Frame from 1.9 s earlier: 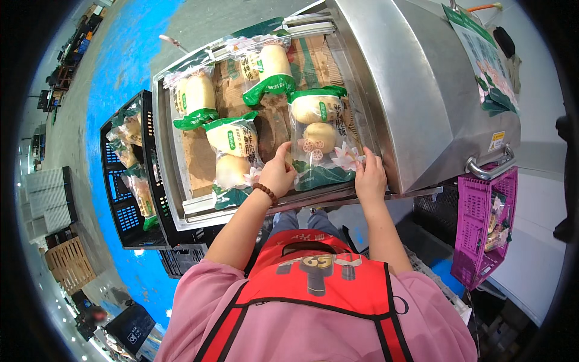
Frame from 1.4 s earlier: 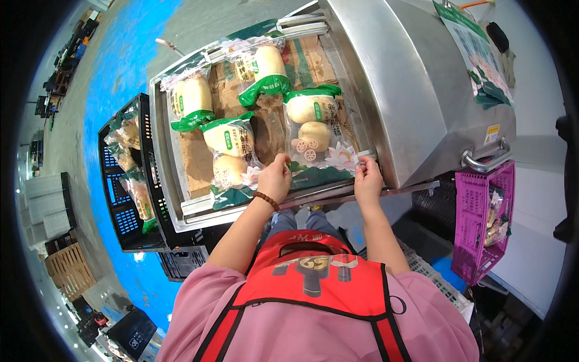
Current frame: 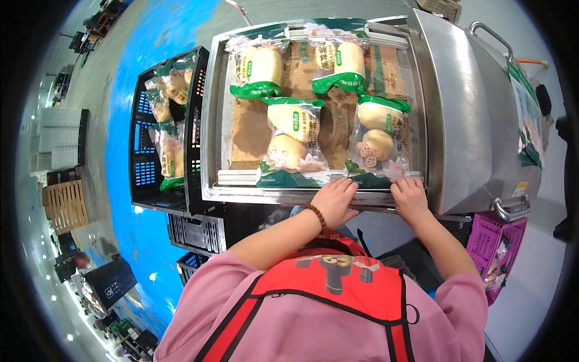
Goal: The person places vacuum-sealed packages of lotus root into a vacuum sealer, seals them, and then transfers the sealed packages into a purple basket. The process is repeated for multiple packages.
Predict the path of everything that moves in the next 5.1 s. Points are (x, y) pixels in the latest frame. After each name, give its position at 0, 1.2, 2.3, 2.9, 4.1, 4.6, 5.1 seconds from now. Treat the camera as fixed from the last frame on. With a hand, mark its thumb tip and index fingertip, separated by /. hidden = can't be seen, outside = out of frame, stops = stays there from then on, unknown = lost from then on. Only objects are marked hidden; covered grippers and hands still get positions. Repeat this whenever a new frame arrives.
steel vacuum sealer lid: (479, 118) (479, 118) (474, 117) (477, 119) (320, 105) stops
left hand: (355, 211)/(354, 186) (263, 165)/(259, 167) (319, 202)/(315, 199) (311, 195)/(312, 182) (283, 228)/(282, 223) (275, 236)/(283, 229) (275, 236)/(283, 229)
right hand: (395, 194)/(396, 191) (328, 190)/(327, 187) (511, 210)/(512, 202) (523, 211)/(527, 215) (327, 235)/(330, 230) (325, 243)/(327, 239) (323, 242)/(328, 238)

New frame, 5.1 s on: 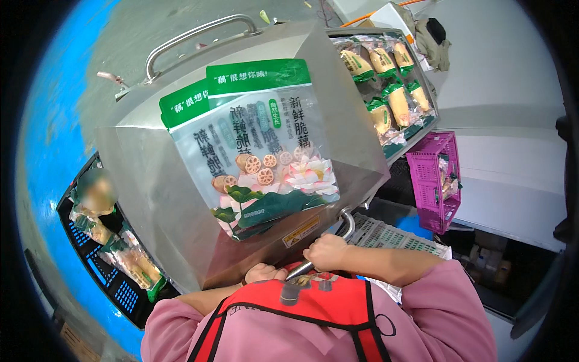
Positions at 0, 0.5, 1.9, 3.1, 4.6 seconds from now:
steel vacuum sealer lid: (244, 154) (246, 155) (254, 158) (267, 141) (267, 141)
bunch of sealed lotus root packages: (399, 108) (399, 108) (399, 108) (397, 109) (420, 101)
left hand: (282, 281)/(284, 273) (282, 276)/(281, 270) (286, 274)/(278, 268) (360, 126)/(346, 125) (395, 125)/(398, 123)
right hand: (316, 261)/(316, 256) (316, 258)/(315, 252) (309, 252)/(307, 246) (408, 115)/(414, 107) (423, 95)/(421, 99)

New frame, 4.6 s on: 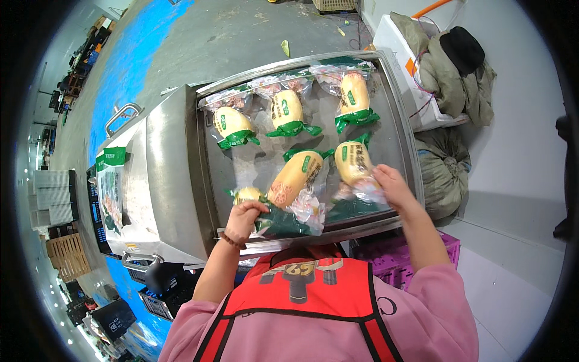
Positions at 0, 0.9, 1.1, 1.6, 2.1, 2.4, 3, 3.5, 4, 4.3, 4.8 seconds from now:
bunch of sealed lotus root packages: (299, 186) (272, 180) (261, 183) (241, 189) (202, 208) (178, 215) (145, 278) outside outside outside outside
bunch of sealed lotus root packages: (288, 107) (288, 107) (295, 110) (297, 116) (263, 141) (259, 134) (255, 137) (197, 157) (183, 340) outside outside
left hand: (258, 211)/(266, 209) (261, 203)/(266, 197) (249, 212)/(254, 206) (233, 217)/(242, 216) (230, 252)/(232, 254) (218, 261)/(216, 263) (210, 291)/(211, 289) (220, 360)/(225, 357) outside outside outside
right hand: (374, 169)/(370, 176) (351, 99)/(353, 100) (366, 71)/(366, 77) (333, 86)/(325, 90) (281, 111)/(279, 103) (260, 99)/(258, 105) (259, 111)/(259, 112) (174, 131)/(183, 127) outside outside outside

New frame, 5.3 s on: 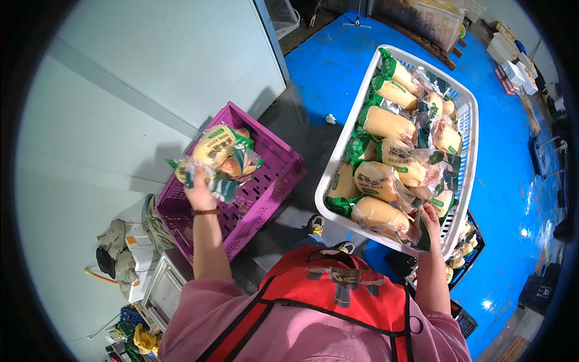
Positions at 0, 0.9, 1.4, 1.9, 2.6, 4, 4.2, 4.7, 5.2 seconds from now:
bunch of sealed lotus root packages: (217, 158) (229, 211) (235, 212) stops
left hand: (199, 168)/(196, 160) (206, 220)/(208, 227) (286, 180)/(275, 163) (379, 192)/(388, 166) (377, 185)/(371, 163) (415, 176)/(414, 161) (413, 177)/(414, 161) (412, 159)/(410, 138) (420, 154)/(417, 124)
right hand: (420, 207)/(418, 206) (415, 186)/(411, 156) (403, 179)/(411, 147) (401, 222)/(402, 211) (396, 236)/(395, 223) (422, 207)/(423, 208) (417, 213)/(420, 201) (432, 191)/(443, 174) (443, 124)/(448, 121)

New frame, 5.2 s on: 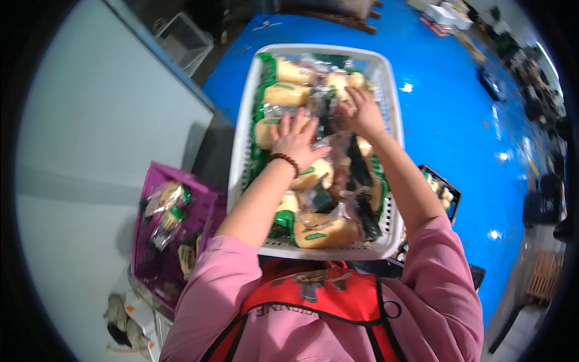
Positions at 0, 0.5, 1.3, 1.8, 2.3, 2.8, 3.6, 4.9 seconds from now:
green and clear lotus root bag: (168, 227) (168, 227) (182, 226) (156, 234) (170, 343) outside outside outside
green and clear lotus root bag: (166, 198) (166, 198) (166, 198) (166, 198) (170, 199) (135, 311) (183, 354) (180, 360)
left hand: (326, 149)/(314, 119) (237, 213)/(224, 194) (163, 239)/(169, 236) (151, 248)/(151, 248) outside outside outside outside
right hand: (343, 106)/(350, 99) (353, 107)/(355, 96) (291, 166)/(283, 150) (179, 173)/(174, 167) (160, 196)/(161, 192) (117, 299)/(118, 300) (177, 361)/(173, 361) outside

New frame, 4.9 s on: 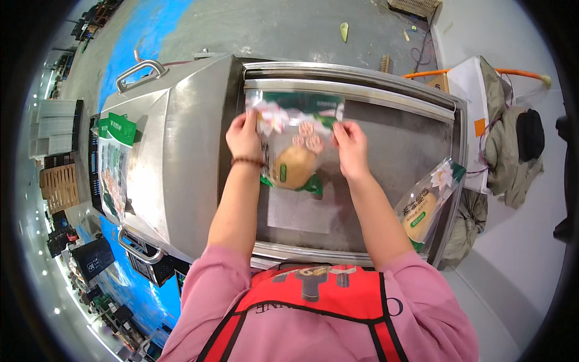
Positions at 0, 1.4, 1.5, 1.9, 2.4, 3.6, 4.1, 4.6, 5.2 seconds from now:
green and clear lotus root bag: (295, 145) (293, 127) (298, 129) (289, 123) stops
green and clear lotus root bag: (425, 206) (425, 206) (425, 206) (418, 206) (403, 159) (383, 128) (382, 134) stops
left hand: (250, 114)/(254, 116) (289, 82)/(280, 71) (318, 89)/(315, 78) (411, 176)/(410, 173) (369, 130)/(371, 133) (344, 95)/(345, 84) (351, 100)/(347, 86) (349, 99)/(347, 84) (356, 195)/(359, 178)
right hand: (335, 125)/(336, 127) (446, 180)/(456, 172) (457, 199)/(460, 196) (422, 188)/(421, 184) (415, 144)/(413, 145) (405, 110)/(404, 101) (394, 92)/(401, 85) (393, 85)/(398, 80) (406, 115)/(407, 111)

